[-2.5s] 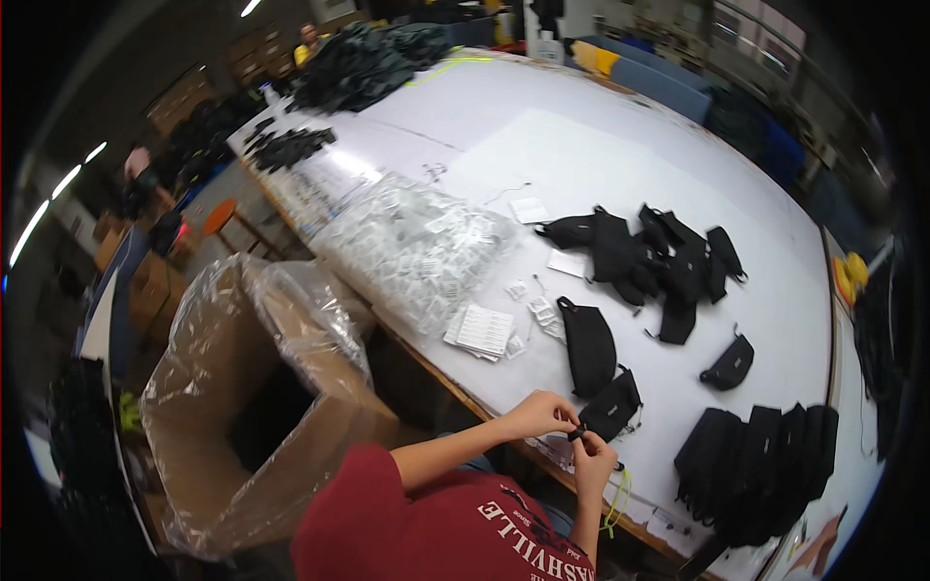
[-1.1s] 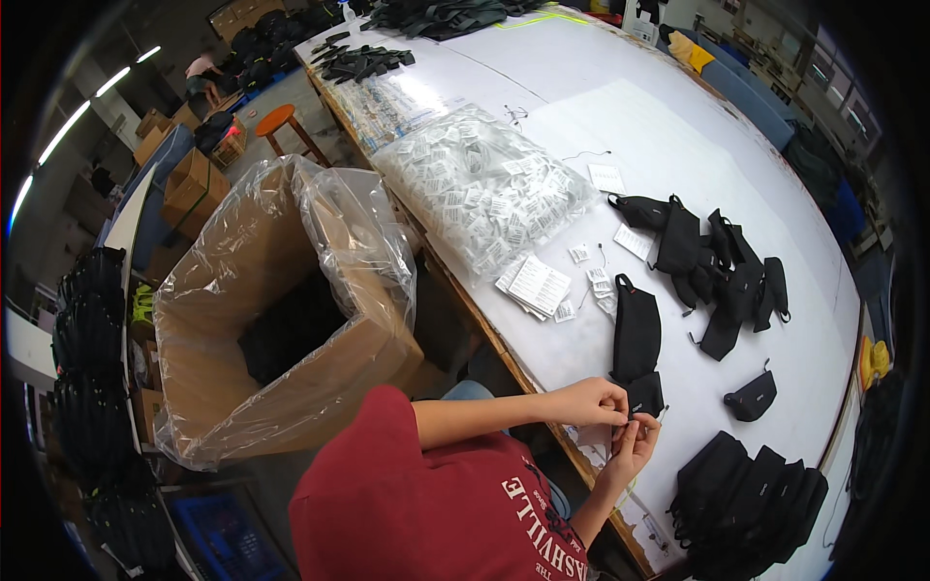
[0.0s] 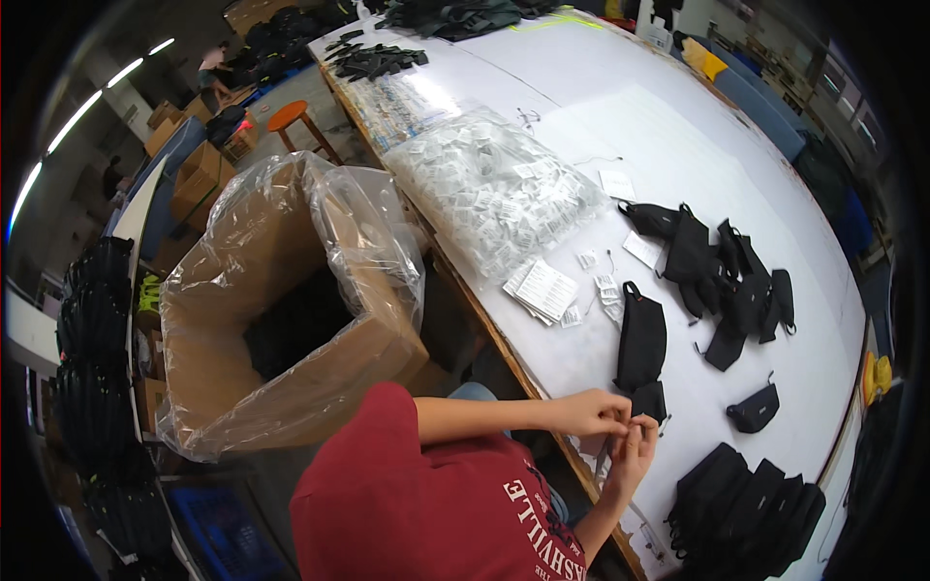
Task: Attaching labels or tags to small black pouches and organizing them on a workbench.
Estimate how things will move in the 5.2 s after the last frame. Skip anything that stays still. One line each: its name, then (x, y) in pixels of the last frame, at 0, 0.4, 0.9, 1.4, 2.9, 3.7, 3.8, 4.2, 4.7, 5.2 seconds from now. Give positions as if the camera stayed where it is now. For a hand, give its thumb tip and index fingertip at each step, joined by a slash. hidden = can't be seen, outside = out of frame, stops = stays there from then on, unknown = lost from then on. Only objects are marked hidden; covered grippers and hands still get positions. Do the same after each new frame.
black zippered pouch: (648, 402) (636, 422) (638, 446) (647, 436) (609, 396) (539, 457) (539, 457) (555, 445) (565, 465) (554, 460)
dark gray hang tag: (603, 465) hidden hidden hidden (625, 485) (655, 472) (653, 469) (655, 459) (587, 443) hidden
left hand: (624, 435)/(621, 431) (590, 508)/(593, 498) (620, 466)/(629, 462) (623, 433)/(641, 401) (583, 396)/(585, 384) (530, 452)/(528, 438) (530, 452)/(529, 439) (546, 444)/(547, 428) (552, 454)/(565, 447) (551, 441)/(551, 438)
right hand: (642, 425)/(637, 423) (620, 443)/(634, 446) (643, 477)/(663, 475) (648, 476)/(672, 479) (635, 484)/(625, 468) (674, 465)/(660, 461) (673, 460)/(656, 454) (677, 454)/(651, 452) (573, 440)/(584, 453) (558, 472)/(569, 466)

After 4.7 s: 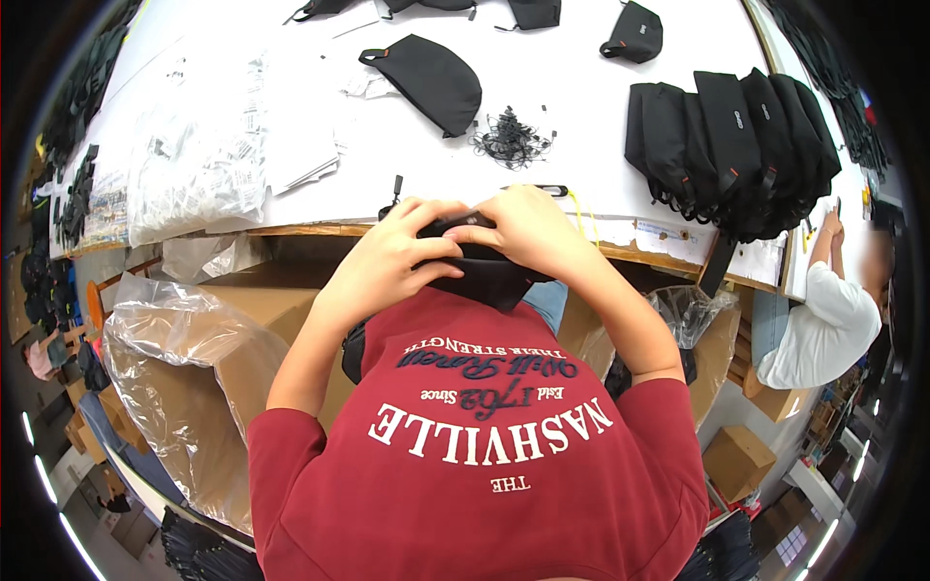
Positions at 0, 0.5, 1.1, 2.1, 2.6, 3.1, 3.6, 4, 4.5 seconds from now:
black zippered pouch: (477, 266) (464, 270) (461, 249) (412, 144) (401, 142) (452, 190) (462, 213) (460, 237) (458, 249)
left hand: (450, 273)/(452, 254) (439, 259)/(441, 254) (352, 76)/(346, 69) (381, 145)/(406, 133) (369, 131)/(388, 113) (459, 175)/(459, 135) (457, 189)/(473, 169) (461, 167)/(480, 163) (448, 200)/(477, 194)
right hand: (454, 238)/(487, 231) (479, 278)/(487, 256) (495, 262)/(491, 244) (453, 184)/(442, 143) (472, 189)/(474, 148) (508, 115)/(515, 85) (519, 137)/(528, 132) (506, 188)/(509, 178) (512, 192)/(514, 185)

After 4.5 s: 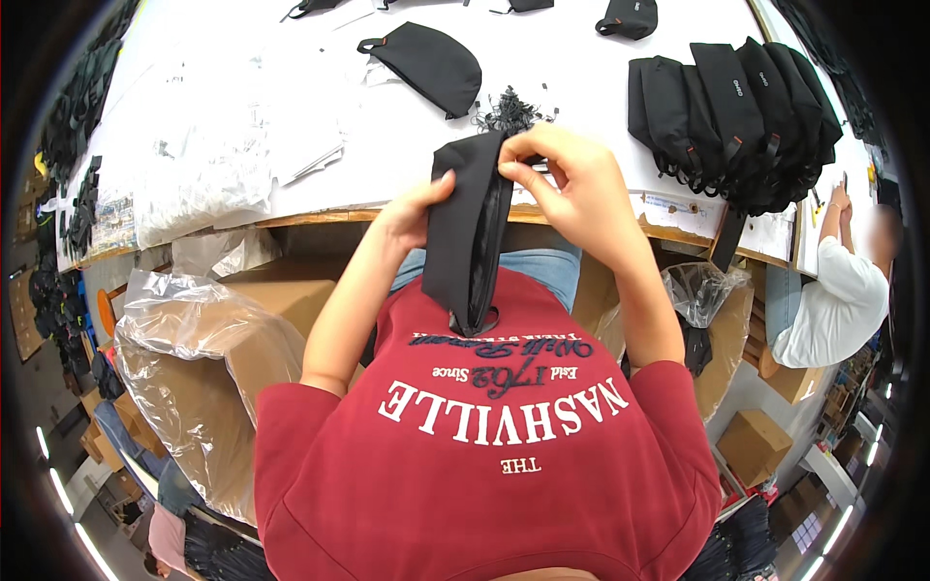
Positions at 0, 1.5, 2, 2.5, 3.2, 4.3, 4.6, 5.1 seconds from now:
black zippered pouch: (466, 228) (405, 153) (391, 152) (382, 154) (395, 159) (439, 157) (434, 158) (455, 197)
left hand: (455, 181)/(483, 176) (381, 108)/(404, 113) (356, 116)/(370, 111) (329, 117)/(369, 115) (370, 113)/(387, 128) (370, 124)/(414, 104) (355, 171)/(369, 114) (416, 195)/(400, 143)
right hand: (517, 167)/(519, 160) (470, 253)/(479, 213) (480, 271)/(488, 259) (498, 255)/(499, 233) (468, 226)/(469, 220) (489, 188)/(496, 121) (508, 178)/(487, 151) (561, 170)/(532, 141)

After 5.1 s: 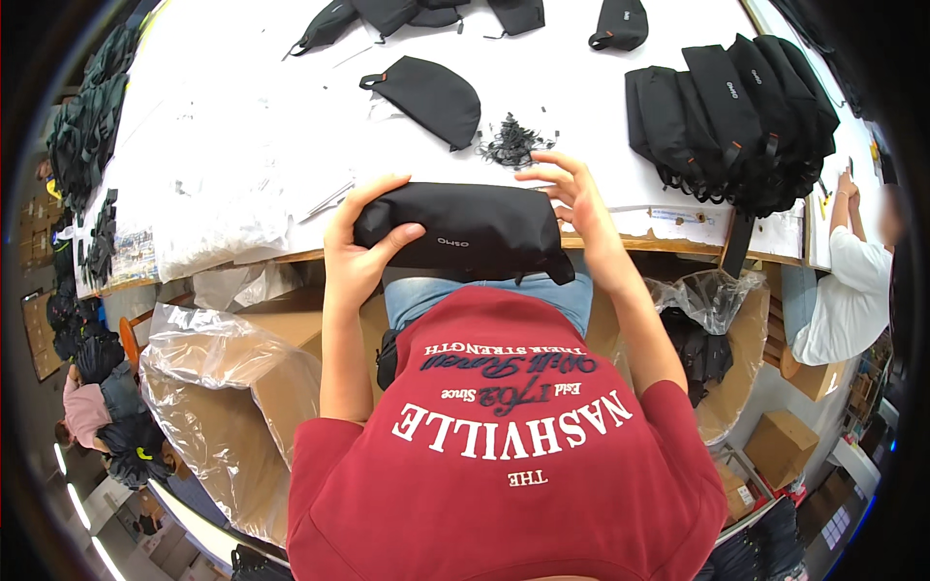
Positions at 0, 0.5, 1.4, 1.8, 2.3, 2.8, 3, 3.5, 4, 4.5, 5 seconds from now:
black zippered pouch: (462, 229) (475, 227) (834, 94) (810, 79) stops
gray and white hang tag cards: hidden hidden (314, 176) (318, 174) (308, 182) (338, 204) (333, 201) (380, 188) (413, 189) (448, 198) (445, 210)
thin black tag string: hidden hidden hidden hidden hidden hidden (509, 97) (569, 57) (590, 52) (487, 178) (478, 186)
tangled bunch of black tag strings: (511, 142) (511, 142) (511, 142) (511, 142) (511, 142) (511, 142) (514, 143) (537, 113) (539, 123) stops
left hand: (424, 230)/(404, 181) (392, 207)/(394, 177) (323, 182)/(285, 181) (317, 181)/(281, 178) (297, 185)/(288, 182) (353, 197)/(344, 185) (362, 195)/(345, 180) (407, 189)/(390, 172) (435, 192)/(419, 176) (470, 197)/(463, 175) (463, 207)/(458, 187)
right hand: (562, 198)/(533, 168) (554, 240)/(535, 202) (827, 113)/(836, 105) (832, 108)/(842, 105) (541, 125)/(544, 125) (495, 123)/(506, 123) (514, 95)/(523, 98) (572, 57)/(584, 60) (595, 54)/(605, 58) (488, 190)/(499, 188) (486, 198)/(496, 192)

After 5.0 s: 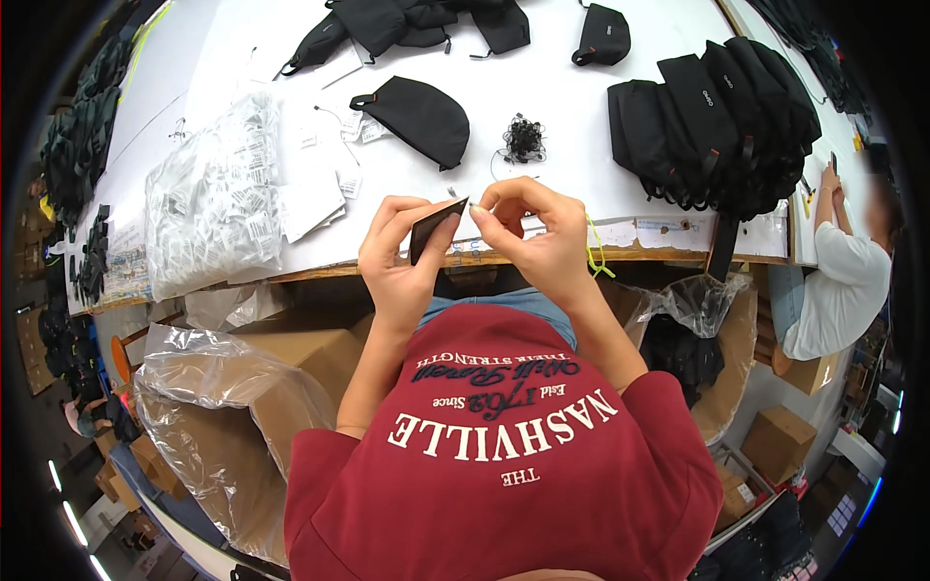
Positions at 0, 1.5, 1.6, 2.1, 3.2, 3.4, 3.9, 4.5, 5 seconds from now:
black zippered pouch: (421, 119) (421, 119) (421, 119) (432, 103) (474, 166) (472, 173) (467, 170) (466, 180) (466, 182)
gray and white hang tag cards: (436, 228) (467, 216) (472, 220) (469, 220) (485, 236) (488, 239) (494, 213) (487, 241) (487, 251)
thin black tag string: (468, 205) (486, 215) (488, 210) (483, 209) (473, 221) (481, 220) (497, 229) (490, 258) (491, 261)
left hand: (453, 224)/(448, 205) (405, 125)/(405, 118) (351, 103)/(348, 91) (417, 52)/(409, 61) (461, 225)/(463, 217) (445, 217)/(445, 214) (485, 232)/(484, 232) (483, 255)/(477, 261) (484, 261)/(479, 266)
right hand: (475, 216)/(485, 209) (484, 220)/(483, 221) (493, 220)/(492, 220) (487, 221)/(487, 224) (482, 228)/(479, 220) (517, 216)/(511, 210) (510, 228)/(508, 213) (498, 257)/(501, 239) (497, 262)/(500, 248)

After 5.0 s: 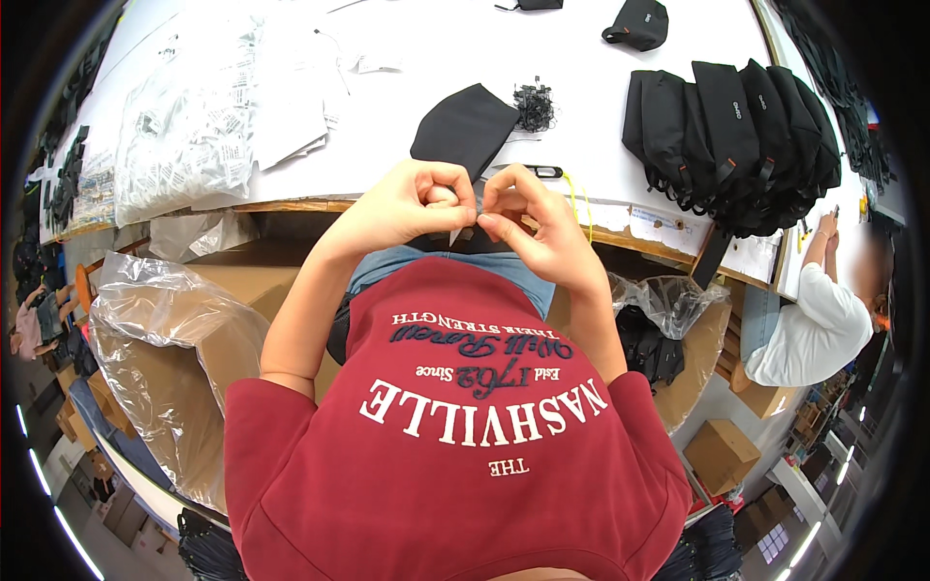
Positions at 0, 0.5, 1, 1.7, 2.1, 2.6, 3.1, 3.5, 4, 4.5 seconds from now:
black zippered pouch: (464, 131) (471, 137) (468, 141) (471, 164) (492, 199) (497, 203) (482, 198) (476, 199) (472, 198) (466, 203)
gray and white hang tag cards: (475, 206) (502, 254) (514, 234) (523, 257) hidden hidden hidden hidden hidden hidden
thin black tag string: (478, 218) (504, 216) (519, 222) hidden hidden hidden hidden hidden hidden hidden
left hand: (471, 217)/(464, 221) (494, 213)/(490, 217) (503, 222)/(496, 220) outside (490, 252)/(518, 201) (469, 205)/(509, 183) (455, 214)/(480, 191) (449, 215)/(475, 199) (453, 213)/(472, 187) (441, 215)/(453, 204)
right hand: (484, 220)/(491, 206) (511, 212)/(515, 197) (506, 171)/(495, 179) (508, 176)/(490, 167) (532, 187)/(529, 192) (525, 195)/(527, 194) (515, 204)/(526, 204) (506, 206)/(519, 209) (500, 206)/(512, 209) (494, 212)/(507, 214)

